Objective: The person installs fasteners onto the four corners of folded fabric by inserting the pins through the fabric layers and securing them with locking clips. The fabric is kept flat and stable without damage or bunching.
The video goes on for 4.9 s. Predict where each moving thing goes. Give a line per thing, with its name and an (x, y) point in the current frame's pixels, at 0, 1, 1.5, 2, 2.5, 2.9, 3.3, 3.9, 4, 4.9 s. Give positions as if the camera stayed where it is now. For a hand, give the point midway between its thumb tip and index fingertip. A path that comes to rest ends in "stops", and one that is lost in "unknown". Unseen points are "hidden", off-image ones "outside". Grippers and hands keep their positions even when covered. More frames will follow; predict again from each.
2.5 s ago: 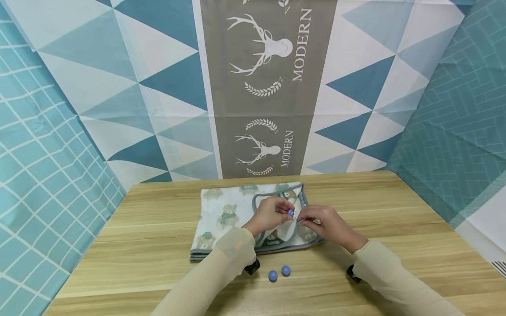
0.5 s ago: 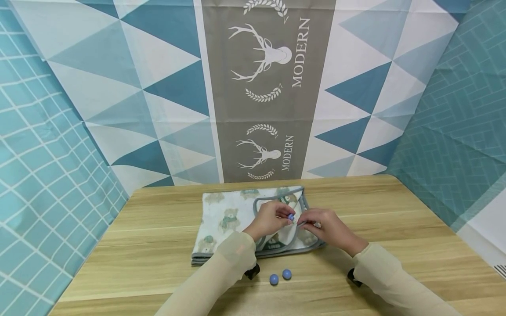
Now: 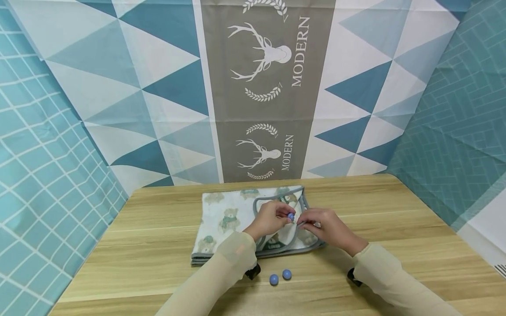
left hand: (289, 219) (289, 218) (290, 219) (292, 221) (293, 223) (295, 221) (295, 229) (291, 223) (285, 215) (254, 211)
right hand: (296, 228) (296, 229) (296, 229) (295, 229) (294, 230) (294, 230) (297, 229) (301, 223) (303, 222) (307, 228)

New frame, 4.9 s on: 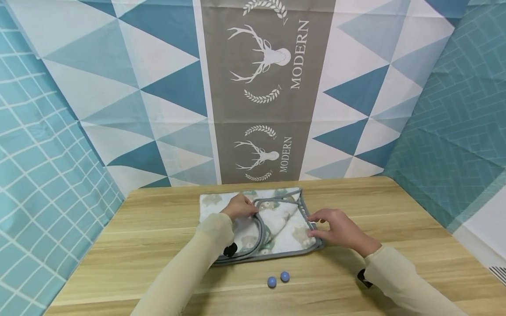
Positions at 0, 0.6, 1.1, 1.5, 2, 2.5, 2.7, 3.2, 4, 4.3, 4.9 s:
round blue fastener: (272, 282) (272, 282) (273, 280) (273, 281) (271, 278) (269, 279) (271, 279) (294, 259) (302, 251) (290, 247) (283, 248)
small clear fastener pin: hidden hidden hidden (353, 236) (350, 239) (348, 240) (344, 241) (329, 240) (329, 245) (329, 244) hidden
left hand: (252, 213) (258, 218) (273, 284) (271, 290) (268, 285) (267, 287) (269, 286) (293, 264) (300, 256) (290, 252) (282, 253)
right hand: (305, 230) (311, 229) (333, 232) (352, 241) (344, 244) (344, 245) (340, 245) (327, 245) stops

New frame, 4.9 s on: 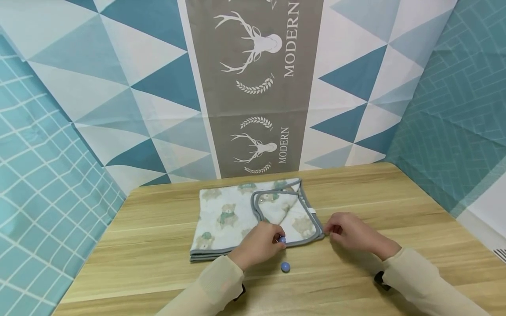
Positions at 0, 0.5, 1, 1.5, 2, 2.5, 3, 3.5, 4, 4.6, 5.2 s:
round blue fastener: (282, 240) (281, 241) (280, 241) (279, 242) (278, 243) (277, 244) (278, 244) (281, 232) (283, 224) (285, 220) (287, 219)
left hand: (282, 245) (281, 245) (279, 246) (278, 248) (277, 249) (277, 248) (278, 248) (280, 237) (283, 229) (285, 224) (287, 224)
right hand: (325, 236) (320, 237) (320, 233) (321, 233) (312, 236) (308, 232) (305, 220) (306, 227) (303, 225) (301, 221) (301, 219)

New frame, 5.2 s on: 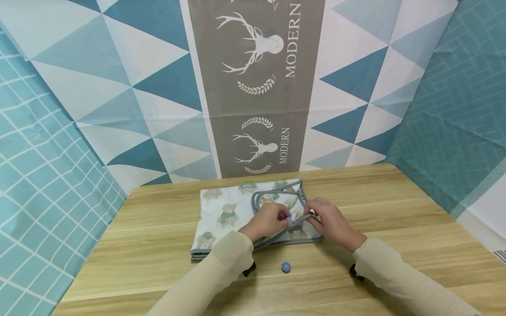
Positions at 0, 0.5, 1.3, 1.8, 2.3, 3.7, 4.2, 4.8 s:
round blue fastener: (288, 219) (288, 220) (285, 214) (287, 211) (290, 212) (287, 208) (291, 209) (291, 208)
left hand: (288, 224) (288, 226) (285, 218) (287, 213) (290, 216) (286, 211) (291, 212) (291, 210)

